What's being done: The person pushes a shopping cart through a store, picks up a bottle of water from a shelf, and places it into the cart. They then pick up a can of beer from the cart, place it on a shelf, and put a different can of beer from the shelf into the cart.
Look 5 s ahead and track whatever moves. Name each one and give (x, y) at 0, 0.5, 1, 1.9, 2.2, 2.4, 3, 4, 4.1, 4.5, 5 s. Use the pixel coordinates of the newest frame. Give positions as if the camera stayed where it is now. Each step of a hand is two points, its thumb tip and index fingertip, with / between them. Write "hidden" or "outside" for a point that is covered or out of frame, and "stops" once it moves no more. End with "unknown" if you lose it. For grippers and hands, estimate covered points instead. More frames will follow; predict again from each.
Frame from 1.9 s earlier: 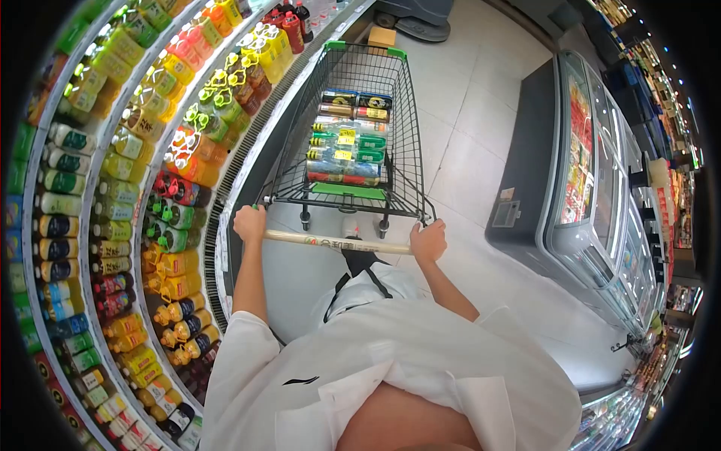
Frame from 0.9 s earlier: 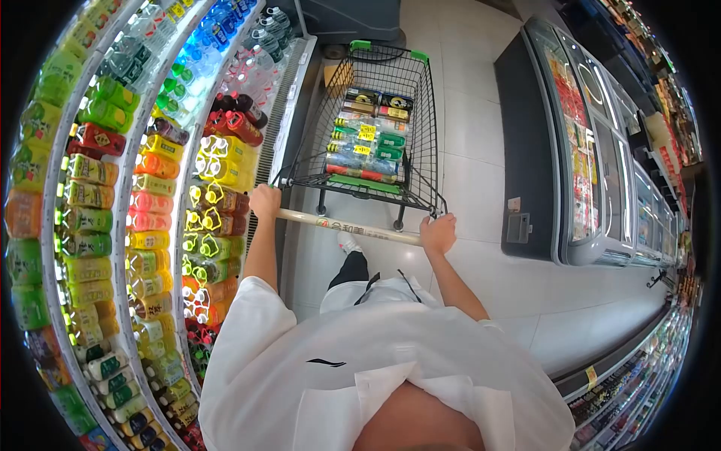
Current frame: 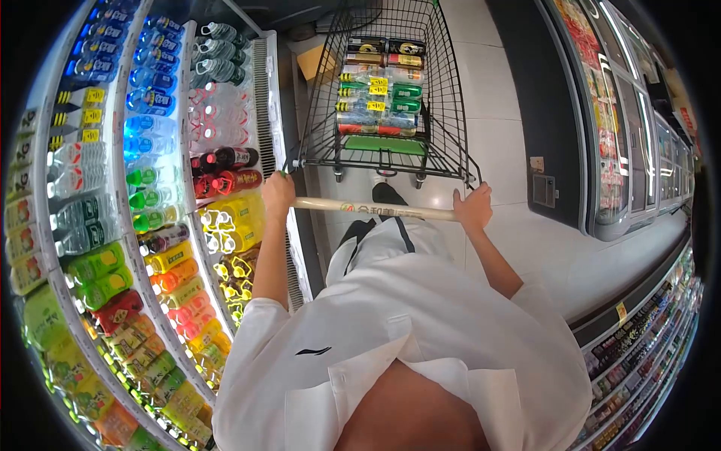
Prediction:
clear bottle with yellow label and striped neck: (372, 106) (372, 106) (371, 115) (365, 99) (331, 113) (272, 139) (183, 180) (91, 112) (89, 120) (93, 124) (86, 132)
left hand: (287, 175)/(281, 180) (354, 128)/(350, 123) (364, 106)/(359, 122) (362, 83)/(356, 82) (326, 109)/(312, 101) (261, 138)/(254, 137) (177, 195)/(160, 189) (197, 218)/(202, 214) (200, 217)/(206, 213) (201, 207)/(209, 205) (227, 183)/(226, 186)
right hand: (457, 191)/(479, 189) (385, 126)/(394, 122) (388, 102)/(393, 105) (373, 110)/(386, 91) (335, 130)/(344, 102) (273, 165)/(280, 133) (196, 210)/(188, 182) (93, 136)/(91, 106) (96, 140)/(91, 113) (106, 138)/(100, 118) (222, 129)/(227, 127)

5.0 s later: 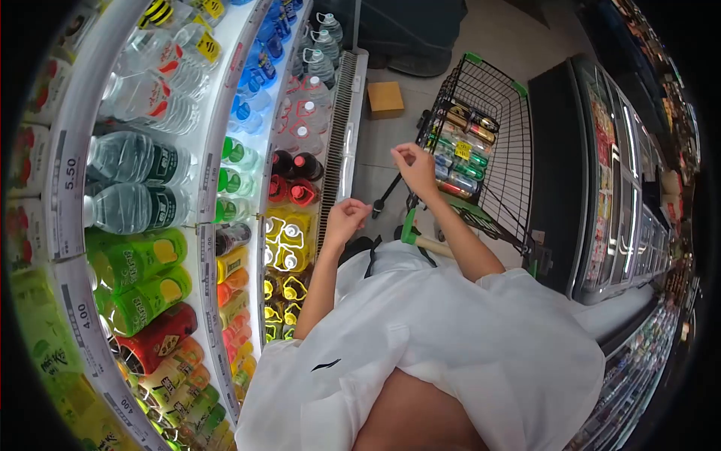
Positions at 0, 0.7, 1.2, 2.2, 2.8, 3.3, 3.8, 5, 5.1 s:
clear bottle with yellow label and striped neck: (457, 151) (457, 151) (455, 153) (496, 150) (502, 147) (507, 143) (506, 147) (375, 28) (339, 14)
left hand: (370, 208)/(366, 211) (476, 173)/(471, 175) (448, 146)/(444, 155) (500, 130)/(493, 135) (515, 127)/(506, 131) (520, 119)/(510, 128) (520, 123)/(508, 126) (382, 28)/(374, 8) (349, 13)/outside
right hand: (393, 152)/(397, 152) (476, 190)/(476, 190) (467, 148)/(472, 157) (501, 176)/(491, 166) (501, 178)/(493, 163) (510, 175)/(499, 161) (509, 176)/(498, 162) (360, 46)/(368, 19) (331, 34)/(337, 4)

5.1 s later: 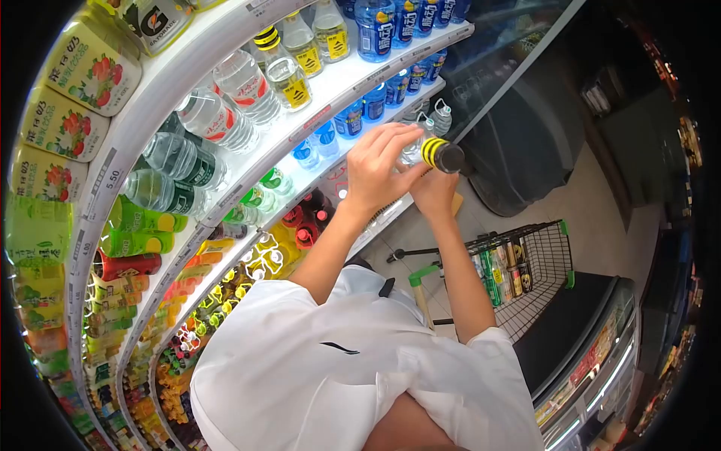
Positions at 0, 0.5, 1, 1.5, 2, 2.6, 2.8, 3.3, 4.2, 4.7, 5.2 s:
clear bottle with yellow label and striped neck: (417, 149) (340, 53) (320, 56) (321, 59) (317, 52) stops
clear bottle with yellow label and striped neck: (498, 310) (498, 310) (498, 310) (498, 310) (498, 310) (498, 310) (498, 310) (498, 310) (497, 273) (512, 292) (537, 307)
left hand: (419, 162)/(419, 134) (352, 56)/(323, 33) (312, 47)/(293, 31) (298, 58)/(301, 39) (322, 76)/(310, 53) (332, 92)/(326, 77) (380, 120)/(380, 110) (478, 261)/(464, 265) (505, 271)/(491, 273) (513, 296)/(503, 300) (537, 294)/(534, 297)
right hand: (399, 160)/(427, 134) (336, 84)/(359, 55) (320, 84)/(336, 58) (321, 86)/(333, 63) (319, 82)/(333, 59) (357, 86)/(364, 64) (396, 146)/(389, 145) (479, 262)/(460, 267) (490, 293)/(485, 300) (507, 309)/(502, 313) (531, 324)/(520, 317)

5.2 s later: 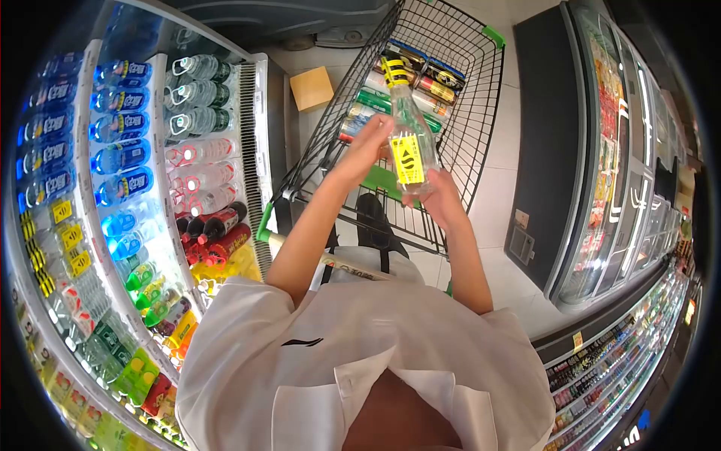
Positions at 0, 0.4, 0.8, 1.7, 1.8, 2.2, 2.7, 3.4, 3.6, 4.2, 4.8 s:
clear bottle with yellow label and striped neck: (408, 140) (284, 162) (157, 205) (87, 226) (71, 225) (59, 221) (54, 220) stops
left hand: (393, 121)/(402, 124) (266, 137)/(286, 130) (136, 200)/(145, 181) (84, 245)/(68, 238) (77, 243)/(56, 242) (57, 238)/(44, 247) (57, 236)/(52, 238) (65, 236)/(61, 233) (65, 238)/(62, 235) (66, 238)/(63, 233) (103, 233)/(99, 226)
right hand: (423, 170)/(405, 167) (334, 188)/(288, 185) (196, 221)/(184, 210) (106, 229)/(93, 212) (82, 239)/(65, 210) (70, 225)/(56, 210) (64, 223)/(53, 205) (68, 218)/(56, 206) (69, 220)/(56, 206) (67, 223)/(57, 208) (94, 213)/(86, 205)

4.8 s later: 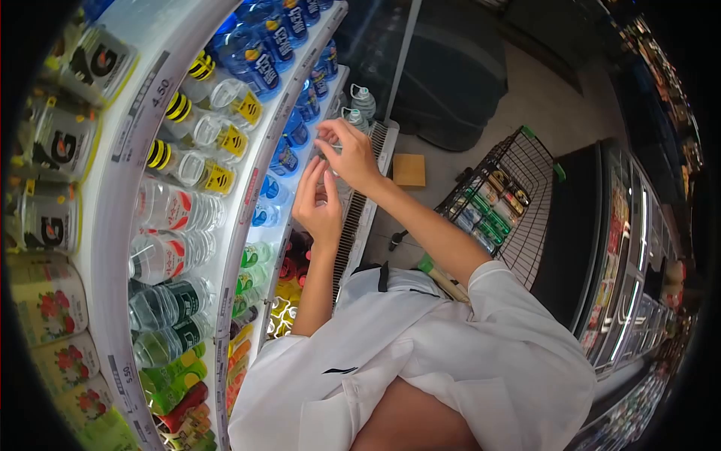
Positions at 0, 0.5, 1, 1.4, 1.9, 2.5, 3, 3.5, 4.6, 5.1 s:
black wire shopping cart with green trim: (498, 212) (498, 212) (523, 237) (529, 254) (536, 275) (538, 298) (522, 310) (494, 336) (453, 441) outside
left hand: (328, 171)/(323, 160) (424, 228)/(423, 215) (458, 259)/(442, 250) (474, 278)/(457, 273) (483, 283)/(467, 276) (496, 275)/(482, 262) (466, 272)/(452, 251) (393, 268)/(376, 232) (464, 416)/(470, 403) (428, 448)/(432, 442)
right hand: (318, 144)/(322, 128) (509, 288)/(512, 293) (536, 327)/(537, 336) (542, 341)/(542, 342) (533, 357)/(534, 360) (506, 375)/(505, 382) (460, 404)/(459, 409) (375, 441)/(375, 444) outside outside

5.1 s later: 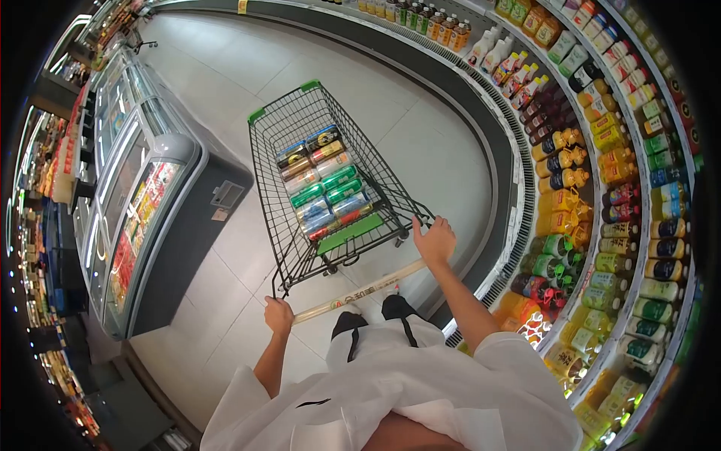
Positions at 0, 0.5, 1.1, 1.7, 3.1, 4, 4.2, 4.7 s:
black wire shopping cart with green trim: (323, 186) (327, 129) (324, 68) (320, 34) (276, 1) outside outside outside
left hand: (279, 298)/(274, 302) (310, 250)/(305, 255) (332, 158)/(328, 164) (328, 98)/(322, 106) (259, 31)/(257, 38) outside outside outside
right hand: (416, 220)/(437, 222) (433, 140)/(449, 141) (419, 59)/(432, 60) (381, 19)/(394, 18) outside outside outside outside

